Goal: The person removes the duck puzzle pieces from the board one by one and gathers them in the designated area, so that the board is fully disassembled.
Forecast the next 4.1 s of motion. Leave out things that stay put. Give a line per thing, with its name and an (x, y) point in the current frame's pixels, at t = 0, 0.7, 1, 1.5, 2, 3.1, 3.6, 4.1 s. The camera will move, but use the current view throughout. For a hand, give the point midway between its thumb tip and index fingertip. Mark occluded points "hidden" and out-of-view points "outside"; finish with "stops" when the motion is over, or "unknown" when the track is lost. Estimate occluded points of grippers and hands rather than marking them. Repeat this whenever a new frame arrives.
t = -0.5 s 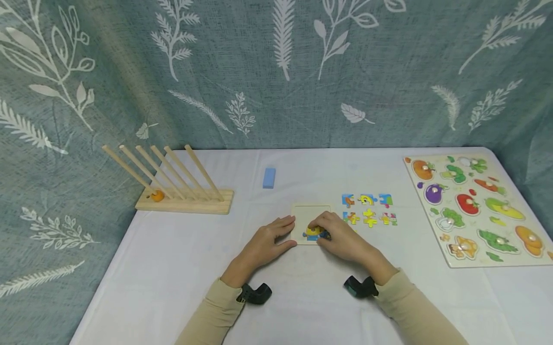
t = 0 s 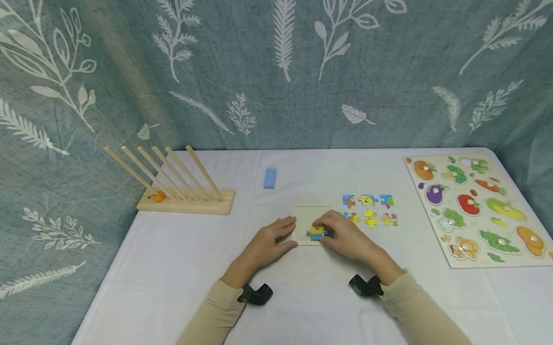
yellow and blue duck puzzle edge piece: (316, 233) (359, 233) (372, 235) stops
right hand: (304, 231) (345, 231) (357, 234) (358, 236) (358, 235) (314, 227) stops

